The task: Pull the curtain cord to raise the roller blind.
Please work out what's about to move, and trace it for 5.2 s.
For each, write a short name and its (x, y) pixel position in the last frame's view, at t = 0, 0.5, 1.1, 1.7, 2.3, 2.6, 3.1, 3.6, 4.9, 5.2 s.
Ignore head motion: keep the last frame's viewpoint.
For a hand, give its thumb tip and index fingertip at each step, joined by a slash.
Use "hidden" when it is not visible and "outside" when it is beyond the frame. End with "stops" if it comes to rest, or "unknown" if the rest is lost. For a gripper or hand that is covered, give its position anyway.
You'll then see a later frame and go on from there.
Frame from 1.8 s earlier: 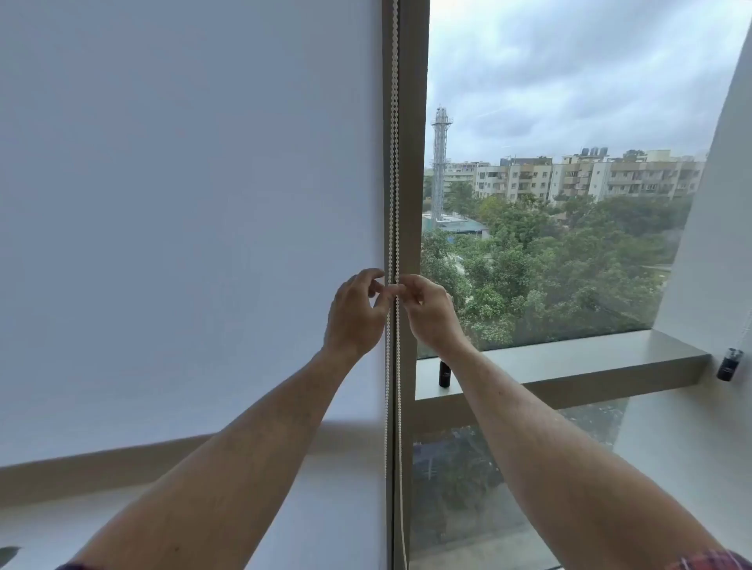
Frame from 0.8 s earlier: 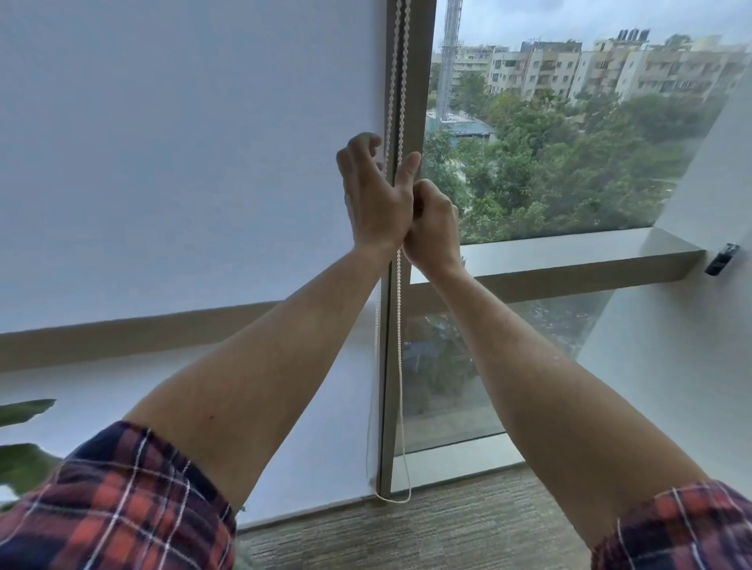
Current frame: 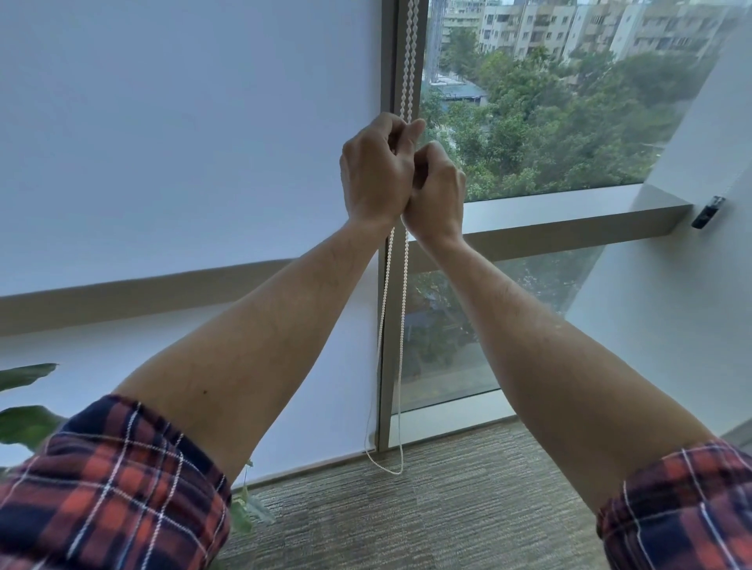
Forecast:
white beaded cord loop: (402, 223) (394, 244) (390, 220) (389, 238) (392, 210) (395, 209) (379, 150) (388, 223) (388, 181) (398, 217)
wide white roller blind: (190, 223) (173, 213) (160, 187) (156, 195) (171, 193) (165, 179) (146, 149) (174, 179) (171, 177) (182, 184)
left hand: (417, 121)/(405, 142) (404, 174)/(397, 190) (393, 227)/(383, 243) (395, 231)/(397, 230) (393, 88)/(416, 113) (398, 94)/(412, 123) (379, 163)/(398, 173) (392, 229)/(396, 253) (388, 198)/(397, 224) (393, 220)/(412, 243)
right hand: (412, 166)/(411, 175) (401, 205)/(400, 213) (399, 174)/(391, 186) (389, 146)/(381, 168) (389, 218)/(384, 241) (414, 185)/(389, 199) (380, 95)/(355, 104) (395, 151)/(383, 174) (402, 42)/(376, 75) (413, 116)/(398, 145)

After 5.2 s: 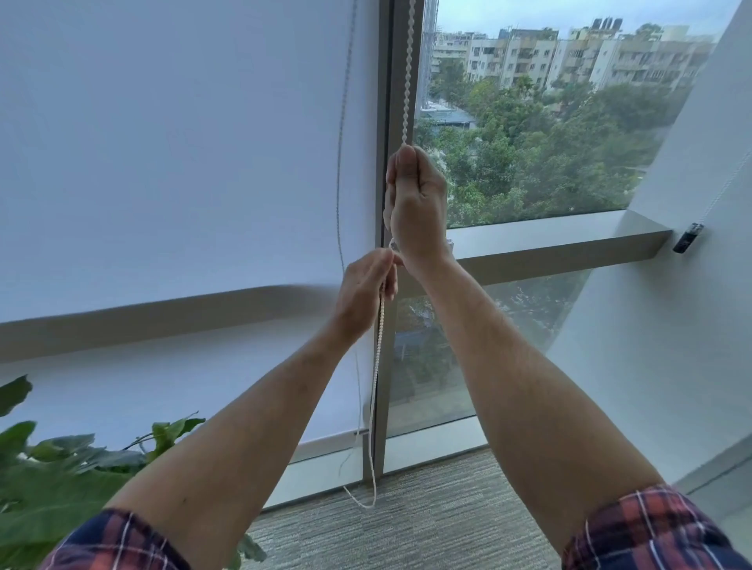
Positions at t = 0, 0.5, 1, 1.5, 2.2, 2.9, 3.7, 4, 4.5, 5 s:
white beaded cord loop: (392, 247) (391, 228) (389, 200) (398, 253) (397, 255) (392, 255) (389, 184) (385, 218) (374, 191) (380, 146)
wide white roller blind: (188, 229) (185, 221) (186, 203) (184, 207) (186, 187) (181, 177) (172, 147) (164, 139) (125, 106) (83, 37)
left hand: (387, 250)/(405, 272) (398, 92)/(427, 122) (395, 208)/(409, 232) (396, 232)/(405, 269) (395, 154)/(413, 178) (378, 219)/(398, 237) (390, 194)/(406, 216) (385, 233)/(399, 254) (363, 52)/(396, 73) (368, 66)/(389, 116)
right hand: (406, 154)/(392, 181) (388, 229)/(379, 256) (422, 139)/(389, 153) (402, 145)/(391, 172) (411, 204)/(376, 230) (402, 150)/(389, 178) (426, 165)/(386, 177) (389, 90)/(359, 110) (370, 198)/(358, 226) (411, 63)/(366, 90)

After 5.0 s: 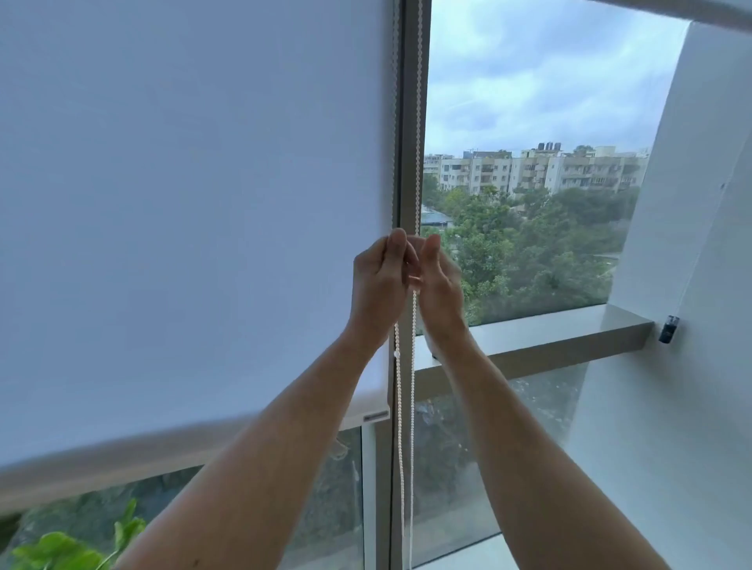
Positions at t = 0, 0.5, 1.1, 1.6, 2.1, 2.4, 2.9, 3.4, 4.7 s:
white beaded cord loop: (408, 288) (403, 268) (409, 234) (410, 224) (415, 208) (434, 217) (431, 228) (419, 196) (424, 177)
wide white roller blind: (194, 229) (200, 221) (216, 177) (218, 159) (213, 139) (216, 109) (206, 83) (208, 56) outside
left hand: (396, 233)/(414, 267) (406, 267)/(430, 306) (401, 129)/(425, 151) (411, 236)/(415, 262) (415, 135)/(441, 145) (402, 179)/(424, 196) (426, 237)/(446, 259) (417, 107)/(441, 123) (424, 57)/(453, 72)
right hand: (429, 233)/(392, 245) (414, 156)/(396, 181) (405, 237)/(389, 267) (416, 131)/(402, 151) (408, 211)/(405, 236) (439, 208)/(414, 242) (434, 106)/(421, 124) (411, 203)/(408, 228) (414, 199)/(406, 226)

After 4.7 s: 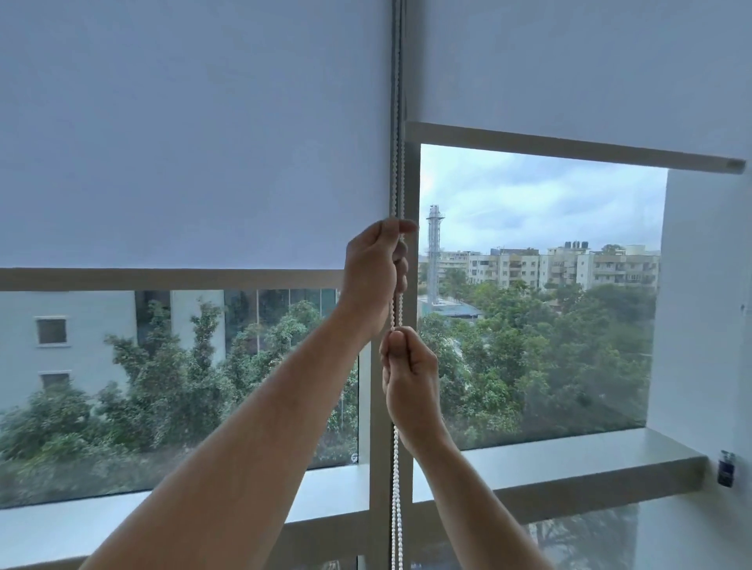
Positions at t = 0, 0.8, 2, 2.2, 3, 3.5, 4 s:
white beaded cord loop: (396, 315) (395, 308) (387, 291) (391, 229) (398, 155) (405, 85) (391, 140)
wide white roller blind: (195, 145) (155, 50) outside outside outside outside outside
left hand: (392, 221)/(418, 232) (388, 355)/(404, 376) (391, 207)/(413, 228) (385, 240)/(405, 267) (399, 35)/(424, 56) (406, 79)/(430, 107) (390, 146)/(411, 176)
right hand: (391, 332)/(380, 359) (397, 185)/(373, 195) (416, 214)/(380, 230) (412, 120)/(380, 135) (392, 174)/(373, 200) outside/(386, 35) (409, 57)/(389, 62)

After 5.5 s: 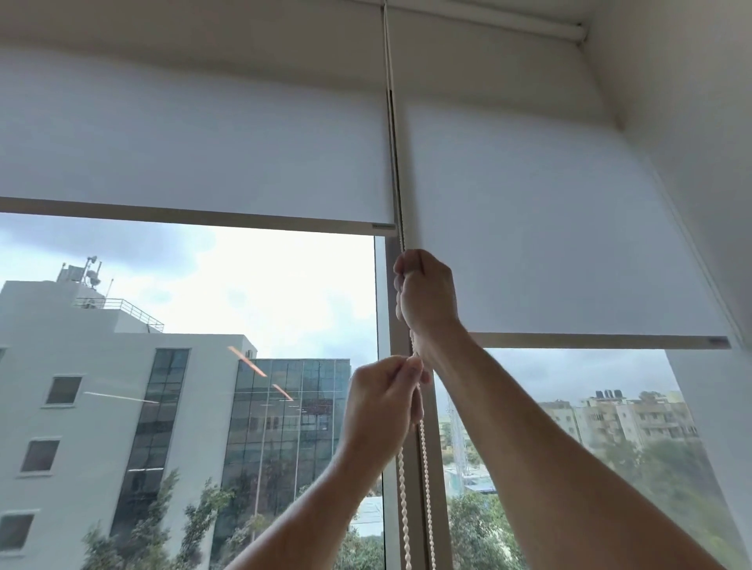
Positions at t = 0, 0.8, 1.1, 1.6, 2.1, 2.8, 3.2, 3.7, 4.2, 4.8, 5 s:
white beaded cord loop: (415, 350) (405, 294) (409, 299) (405, 323) (410, 316) (409, 326) (408, 336) (407, 309) (406, 284) (406, 340) (407, 344)
wide white roller blind: (194, 113) (198, 94) (196, 81) (173, 59) (192, 56) (179, 46) (191, 58) (188, 38) (182, 27) (161, 5) (163, 5)
left hand: (413, 360)/(429, 390) (403, 269)/(421, 292) (409, 302)/(432, 324) (397, 324)/(415, 366) (405, 252)/(422, 266) (410, 334)/(435, 349) (399, 334)/(417, 360) (401, 256)/(417, 272) (406, 284)/(427, 303) (399, 357)/(406, 392) (403, 367)/(411, 398)
right hand: (410, 272)/(391, 275) (415, 322)/(391, 353) (424, 238)/(397, 259) (409, 280)/(397, 288) (408, 336)/(402, 362) (417, 246)/(392, 266) (408, 272)/(394, 276) (398, 325)/(388, 353) (437, 281)/(397, 306) (403, 308)/(392, 317) (403, 314)/(393, 326)

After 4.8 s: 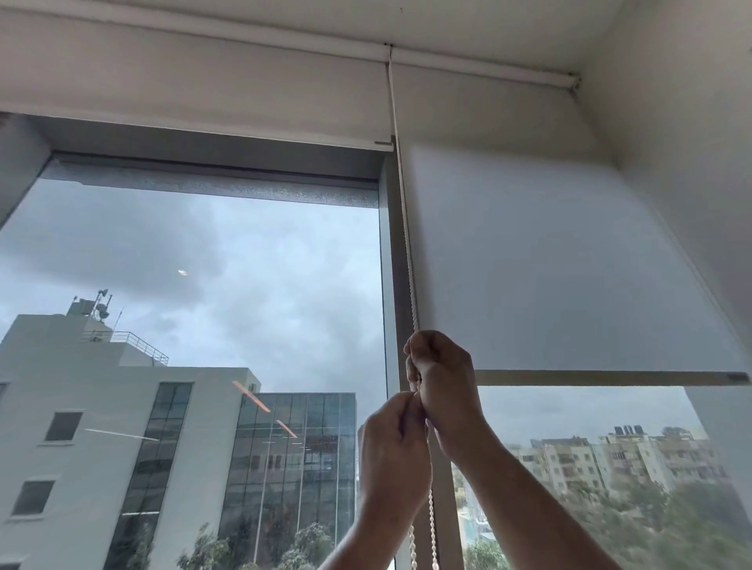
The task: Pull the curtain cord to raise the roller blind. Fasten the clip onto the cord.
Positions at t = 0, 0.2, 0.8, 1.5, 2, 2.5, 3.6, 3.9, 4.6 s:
white beaded cord loop: (417, 382) (418, 386) (422, 436) outside outside outside outside outside outside
wide white roller blind: (195, 82) (197, 82) (246, 128) hidden hidden hidden hidden hidden hidden
left hand: (411, 400)/(419, 437) (415, 410)/(424, 444) (425, 451)/(438, 494) outside outside outside outside outside outside
right hand: (413, 349)/(403, 359) (414, 355)/(405, 368) (413, 402)/(407, 409) outside outside outside outside outside outside

